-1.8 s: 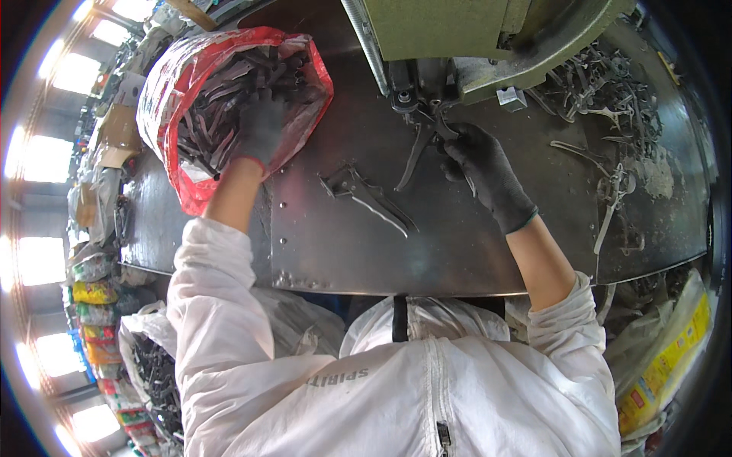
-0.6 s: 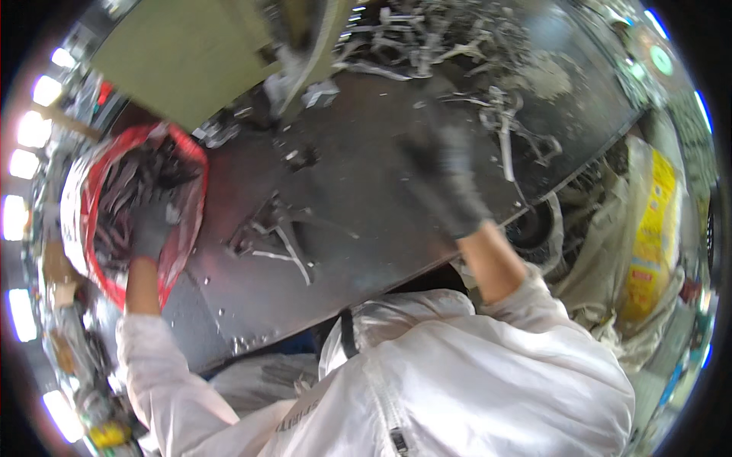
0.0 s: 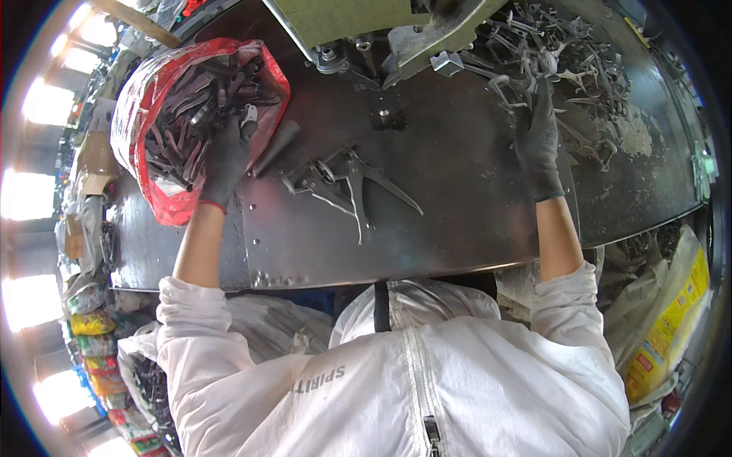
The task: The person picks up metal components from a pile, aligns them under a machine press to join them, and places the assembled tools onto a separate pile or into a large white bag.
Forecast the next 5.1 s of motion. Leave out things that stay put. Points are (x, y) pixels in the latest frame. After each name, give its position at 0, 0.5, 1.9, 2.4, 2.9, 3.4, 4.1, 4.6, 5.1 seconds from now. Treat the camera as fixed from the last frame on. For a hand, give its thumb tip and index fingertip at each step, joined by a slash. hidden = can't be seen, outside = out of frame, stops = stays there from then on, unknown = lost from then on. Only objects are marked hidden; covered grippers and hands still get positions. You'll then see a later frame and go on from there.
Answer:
dark metal shear blade handle: (248, 123) (363, 152) (370, 102) (381, 115) (394, 129) (321, 193) stops
metal shear hook handle: (540, 74) (441, 109) (402, 99) (408, 95) (415, 122) hidden hidden hidden (321, 173)
dark metal shear blade handle: hidden hidden hidden hidden (306, 118) (344, 131) (367, 104) (368, 119) (370, 121)
metal shear hook handle: hidden hidden hidden hidden hidden (533, 101) (397, 103) (399, 116) (398, 116)
left hand: (257, 123)/(245, 109) (365, 143)/(375, 148) (356, 122)/(362, 108) (299, 136)/(285, 120) (306, 133)/(300, 113) (359, 143)/(354, 144) (370, 109)/(377, 116) (358, 121)/(368, 125) (210, 164)/(199, 155)
right hand: (527, 107)/(542, 80) (437, 99)/(430, 95) (394, 115)/(388, 103) (404, 111)/(400, 99) (413, 132)/(410, 127) (542, 121)/(525, 95) (400, 109)/(397, 99) (402, 120)/(398, 109) (394, 119)/(392, 115)

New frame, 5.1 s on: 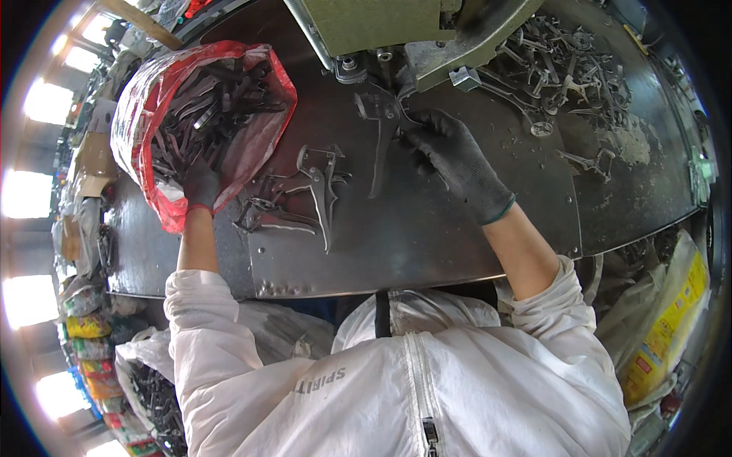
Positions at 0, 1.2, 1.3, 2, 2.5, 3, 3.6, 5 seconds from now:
dark metal shear blade handle: (383, 131) (319, 215) stops
metal shear hook handle: (409, 126) hidden hidden hidden (322, 208) stops
dark metal shear blade handle: hidden (356, 157) (348, 152) (380, 125) (372, 133) (385, 141) (309, 153) (309, 153)
metal shear hook handle: hidden (499, 97) (495, 117) (411, 124) (410, 123) (412, 137) (323, 156) (323, 156)
dark metal shear blade handle: hidden hidden hidden hidden hidden (220, 154) (392, 140) (375, 117)
metal shear hook handle: (588, 162) (588, 162) (588, 162) (588, 162) (588, 162) (588, 162) (612, 182) (406, 114)
left hand: (212, 171)/(200, 161) (361, 162)/(361, 166) (356, 158)/(358, 165) (382, 131)/(383, 132) (223, 146)/(216, 134) (220, 143)/(226, 140) (365, 161)/(384, 172) (379, 114)/(390, 122)
right hand: (406, 130)/(403, 125) (494, 102)/(502, 94) (490, 120)/(494, 108) (418, 141)/(414, 120) (417, 142)/(414, 116) (420, 155)/(417, 132) (589, 173)/(589, 156) (404, 123)/(407, 108)

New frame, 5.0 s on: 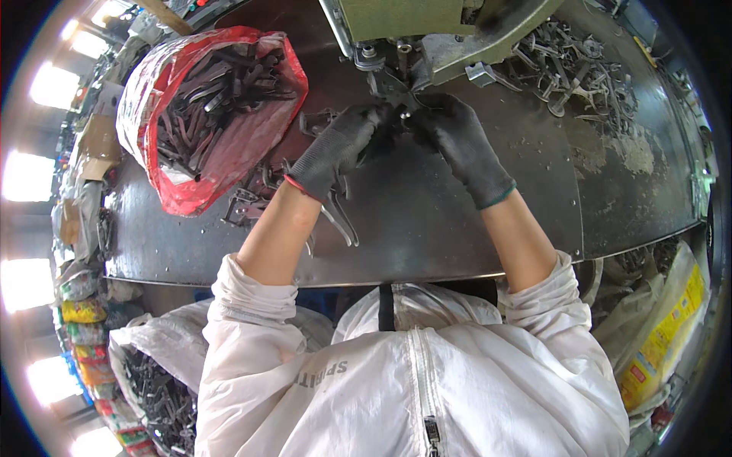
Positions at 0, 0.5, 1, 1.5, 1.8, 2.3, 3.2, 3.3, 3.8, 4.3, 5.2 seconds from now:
dark metal shear blade handle: (389, 105) (389, 107) (390, 124) (386, 118) (409, 128) (346, 199) (346, 199) (346, 199) (346, 199) (346, 199) hidden
metal shear hook handle: (420, 105) (417, 110) (422, 119) (410, 117) (428, 126) (354, 189) (354, 189) (354, 189) (354, 189) (354, 189) hidden
dark metal shear blade handle: hidden hidden hidden hidden (244, 109) (376, 148) (388, 107) (390, 103) (379, 126) (394, 133) hidden
metal shear hook handle: hidden hidden hidden hidden hidden (504, 79) (418, 104) (418, 103) (407, 115) (414, 123) hidden
dark metal shear blade handle: hidden hidden hidden hidden hidden hidden hidden hidden hidden (168, 132) (357, 127)
left hand: (391, 104)/(401, 113) (390, 116)/(403, 121) (300, 95)/(304, 89) (226, 112)/(231, 104) (255, 110)/(261, 104) (374, 149)/(372, 155) (385, 113)/(390, 112) (384, 115)/(387, 115) (200, 125)/(191, 115) (200, 123)/(196, 123) (367, 123)/(364, 134)
right hand: (416, 114)/(418, 100) (417, 121)/(417, 106) (422, 124)/(421, 114) (415, 126)/(413, 117) (428, 134)/(424, 129) (498, 104)/(492, 85) (425, 115)/(419, 105) (425, 120)/(420, 107) (409, 122)/(404, 114) (414, 135)/(412, 124) (566, 106)/(570, 93)

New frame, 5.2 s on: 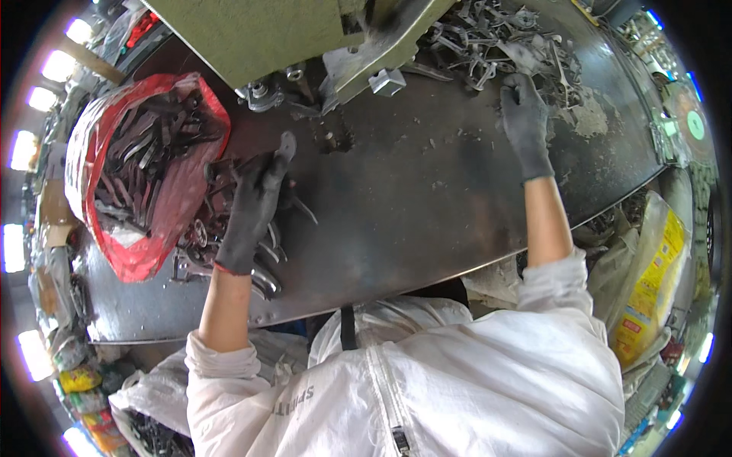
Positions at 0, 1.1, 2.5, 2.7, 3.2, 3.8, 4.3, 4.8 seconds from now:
dark metal shear blade handle: (282, 158) (319, 144) hidden hidden hidden (253, 199) (253, 199) hidden
metal shear hook handle: (520, 66) (345, 132) hidden hidden hidden (271, 197) (271, 197) hidden
dark metal shear blade handle: hidden hidden (317, 168) (284, 169) (296, 133) (285, 157) (310, 152) (282, 194)
metal shear hook handle: hidden hidden (531, 86) (483, 100) (325, 127) (316, 139) (337, 143) (303, 187)
dark metal shear blade handle: hidden hidden hidden hidden hidden hidden (167, 131) (313, 162)
left hand: (286, 154)/(289, 165) (161, 124)/(156, 125) (297, 194)/(299, 191) (284, 179)/(288, 176) (298, 140)/(309, 143) (173, 147)/(166, 130) (179, 146)/(170, 141) (317, 184)/(314, 162)
right hand: (500, 87)/(503, 72) (343, 142)/(340, 135) (512, 98)/(518, 98) (471, 126)/(470, 116) (335, 136)/(330, 126) (334, 146)/(330, 131) (341, 155)/(341, 142) (376, 119)/(369, 105)

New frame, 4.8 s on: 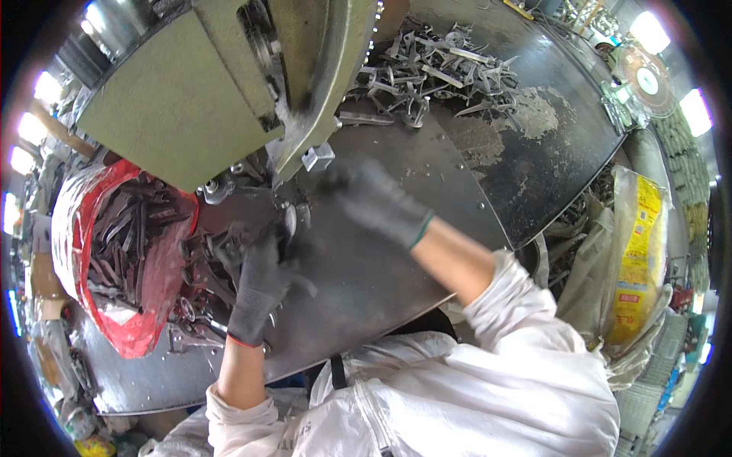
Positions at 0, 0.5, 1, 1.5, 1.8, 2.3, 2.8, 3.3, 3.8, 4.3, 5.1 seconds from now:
dark metal shear blade handle: (264, 266) (250, 302) (250, 302) (250, 302) (250, 302) (250, 302) (250, 302) (250, 302) hidden hidden hidden
metal shear hook handle: (281, 256) (262, 295) (262, 295) (262, 295) (262, 295) (262, 295) (262, 295) (262, 295) hidden hidden hidden
dark metal shear blade handle: (287, 228) (257, 230) (267, 212) (276, 194) (281, 191) (270, 214) (285, 217) (290, 217) hidden hidden (283, 284)
metal shear hook handle: hidden (436, 41) (398, 69) (297, 190) (298, 193) (291, 198) (299, 203) (308, 207) hidden hidden (286, 279)
dark metal shear blade handle: hidden hidden hidden hidden hidden hidden (141, 210) (220, 245) (299, 218) (269, 244) (272, 199)
metal shear hook handle: hidden hidden hidden hidden hidden hidden hidden hidden hidden (425, 59) (293, 194)
left hand: (294, 248)/(288, 229) (272, 243)/(265, 241) (265, 221)/(272, 226) (274, 207)/(279, 205) (282, 210)/(292, 208) (148, 212)/(143, 207) (150, 220)/(141, 215) (229, 261)/(227, 250) (295, 224)/(303, 226) (274, 244)/(280, 243) (274, 206)/(282, 200)
right hand: (338, 182)/(330, 169) (444, 68)/(427, 51) (388, 81)/(385, 68) (302, 202)/(297, 191) (301, 214)/(297, 195) (302, 208)/(296, 196) (301, 220)/(297, 207) (313, 217)/(310, 206) (333, 175)/(328, 176) (453, 80)/(440, 58) (304, 205)/(300, 191)

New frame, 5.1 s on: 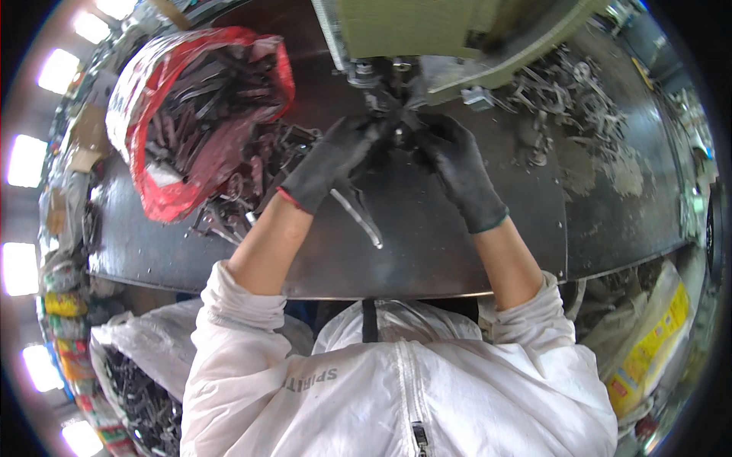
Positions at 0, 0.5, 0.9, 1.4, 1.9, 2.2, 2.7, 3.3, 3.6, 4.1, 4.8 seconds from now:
dark metal shear blade handle: (387, 117) (384, 139) (378, 131) (383, 142) (403, 147) (387, 148) (331, 228) stops
metal shear hook handle: (416, 120) (413, 133) (408, 125) (410, 136) (424, 141) (416, 140) (347, 228) stops
dark metal shear blade handle: hidden hidden hidden (240, 97) (330, 142) (365, 147) (395, 160) (385, 125) (383, 119) (384, 114) (382, 134)
metal shear hook handle: hidden hidden hidden hidden hidden hidden (543, 81) (432, 120) (412, 120) (412, 116) (409, 131)
left hand: (384, 125)/(389, 125) (297, 86)/(297, 80) (226, 86)/(229, 77) (234, 112)/(234, 93) (328, 148)/(336, 154) (366, 157)/(372, 162) (378, 173)/(377, 174) (382, 137)/(380, 139) (383, 132)/(389, 138) (393, 127)/(402, 135) (221, 112)/(218, 91)
right hand: (418, 136)/(415, 123) (415, 142)/(411, 136) (412, 138)/(408, 127) (415, 152)/(412, 139) (422, 150)/(419, 145) (414, 150)/(411, 148) (530, 73)/(542, 75) (436, 123)/(433, 113) (420, 125)/(416, 114) (413, 131)/(412, 116) (406, 135)/(401, 132)

